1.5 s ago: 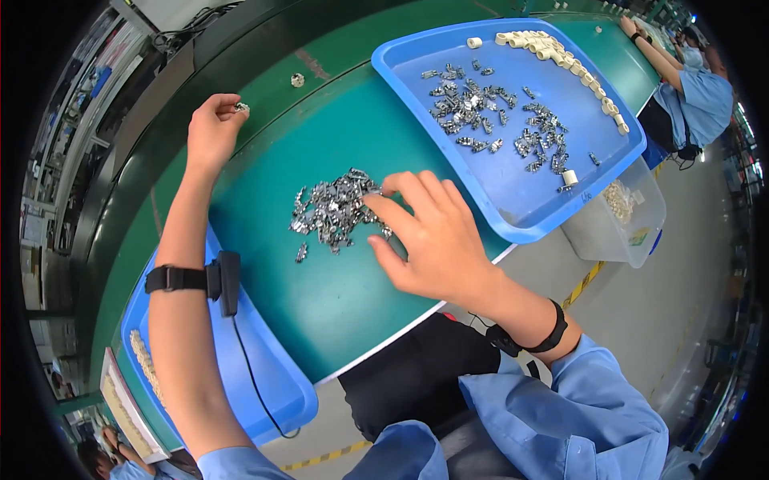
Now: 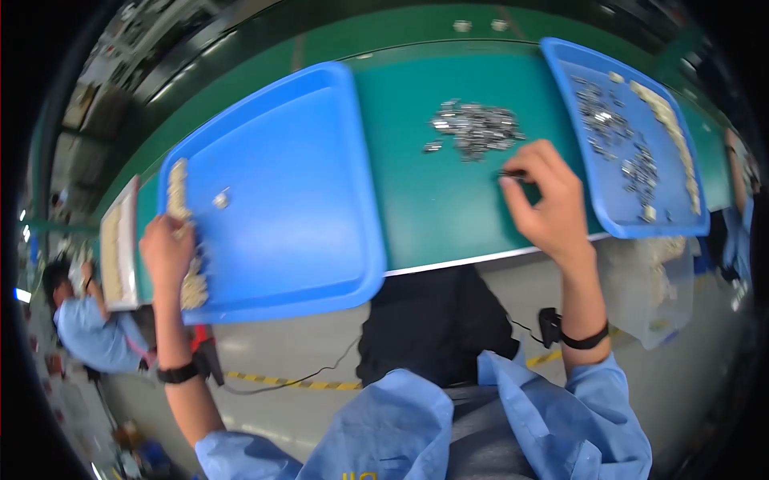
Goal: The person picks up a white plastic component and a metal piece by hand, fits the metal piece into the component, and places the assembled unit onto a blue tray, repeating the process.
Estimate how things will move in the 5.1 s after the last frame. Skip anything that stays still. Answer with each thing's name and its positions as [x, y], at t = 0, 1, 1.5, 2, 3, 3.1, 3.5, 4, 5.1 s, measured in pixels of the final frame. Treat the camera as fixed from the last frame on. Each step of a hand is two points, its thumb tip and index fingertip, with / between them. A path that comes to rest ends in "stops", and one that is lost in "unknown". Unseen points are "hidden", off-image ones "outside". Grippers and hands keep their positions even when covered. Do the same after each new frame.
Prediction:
white plastic component: [179, 232] [435, 305] [447, 319] [446, 327] [448, 338] [446, 339] [445, 339] [445, 352] [449, 47]
small metal piece: [509, 174] [468, 295] [455, 322] [455, 332] [459, 341] [458, 343] [455, 349] [451, 357] [449, 47]
left hand: [184, 228]/[175, 227] [444, 322]/[441, 286] [455, 335]/[457, 298] [456, 340]/[459, 304] [462, 349]/[454, 317] [461, 349]/[453, 319] [459, 346]/[452, 317] [454, 356]/[448, 340] [375, 74]/[375, 56]
right hand: [513, 179]/[513, 171] [504, 291]/[506, 276] [511, 328]/[539, 327] [501, 338]/[499, 322] [502, 337]/[499, 328] [501, 340]/[497, 330] [496, 336]/[490, 328] [503, 349]/[499, 345] [509, 177]/[511, 143]

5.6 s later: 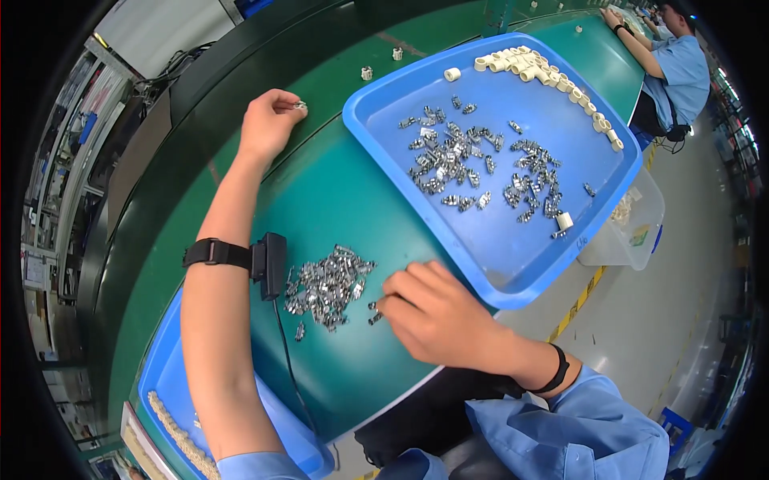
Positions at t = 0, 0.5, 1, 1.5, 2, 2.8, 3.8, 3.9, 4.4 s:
white plastic component: [300, 108] [311, 128] stops
small metal piece: [300, 108] [311, 128] stops
white plastic component: hidden hidden hidden [175, 441] [267, 473] [392, 444] [407, 458] stops
small metal piece: [376, 317] [376, 317] [376, 317] [376, 317] [373, 376] [394, 478] outside stops
left hand: [302, 114]/[298, 105] [257, 118]/[250, 100] [170, 438]/[164, 432] [176, 427]/[169, 428] [269, 470]/[254, 466] [396, 468]/[379, 458] outside/[399, 469] outside/[399, 469] outside/[404, 473]
right hand: [401, 314]/[392, 309] [405, 319]/[406, 319] [399, 289]/[377, 287] [385, 306]/[372, 300] [390, 371]/[372, 371] outside/[403, 474] outside outside outside

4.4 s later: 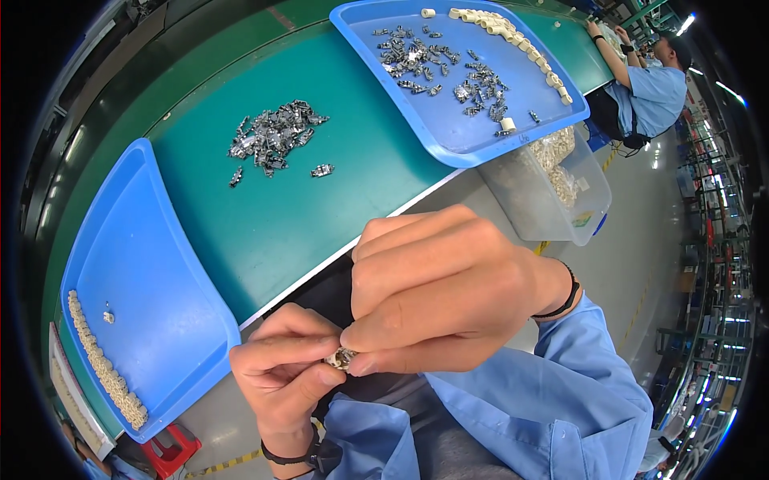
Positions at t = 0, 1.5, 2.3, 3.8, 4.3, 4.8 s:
white plastic component: [338, 359] [218, 149] [316, 5] outside stops
small metal piece: [344, 358] [212, 177] [315, 6] outside stops
white plastic component: hidden hidden hidden [82, 349] [189, 356] [315, 345]
small metal piece: [322, 170] hidden [332, 159] [313, 162] [311, 244] [330, 346]
left hand: [345, 375]/[328, 340] [212, 225]/[210, 189] [307, 19]/[305, 5] [87, 340]/[83, 342] [195, 364]/[180, 352] [312, 359]/[298, 322]
right hand: [360, 360]/[363, 341] [305, 236]/[284, 189] [337, 197]/[327, 180] [327, 171]/[322, 158] [330, 241]/[312, 228] [347, 349]/[347, 341]

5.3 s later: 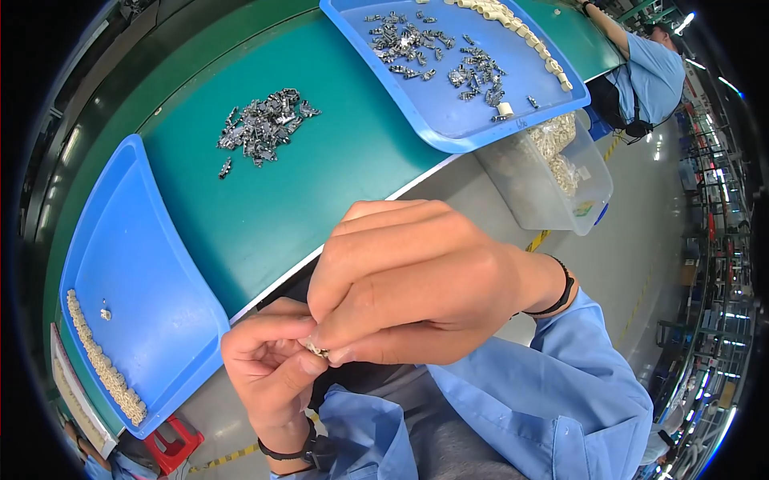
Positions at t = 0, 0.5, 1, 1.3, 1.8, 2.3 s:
white plastic component: [314, 346] [321, 350] [186, 162] [246, 8] outside outside
small metal piece: [321, 349] [326, 353] [187, 161] [246, 8] outside outside
small metal piece: hidden hidden hidden hidden [296, 166] [316, 146]
left hand: [317, 363]/[300, 321] [322, 361]/[303, 321] [200, 185]/[194, 162] [241, 23]/[239, 17] [283, 13]/outside [47, 269]/[47, 259]
right hand: [338, 352]/[337, 341] [341, 357]/[323, 348] [306, 189]/[277, 146] [309, 171]/[293, 133] [325, 171]/[312, 153] [332, 153]/[326, 147]

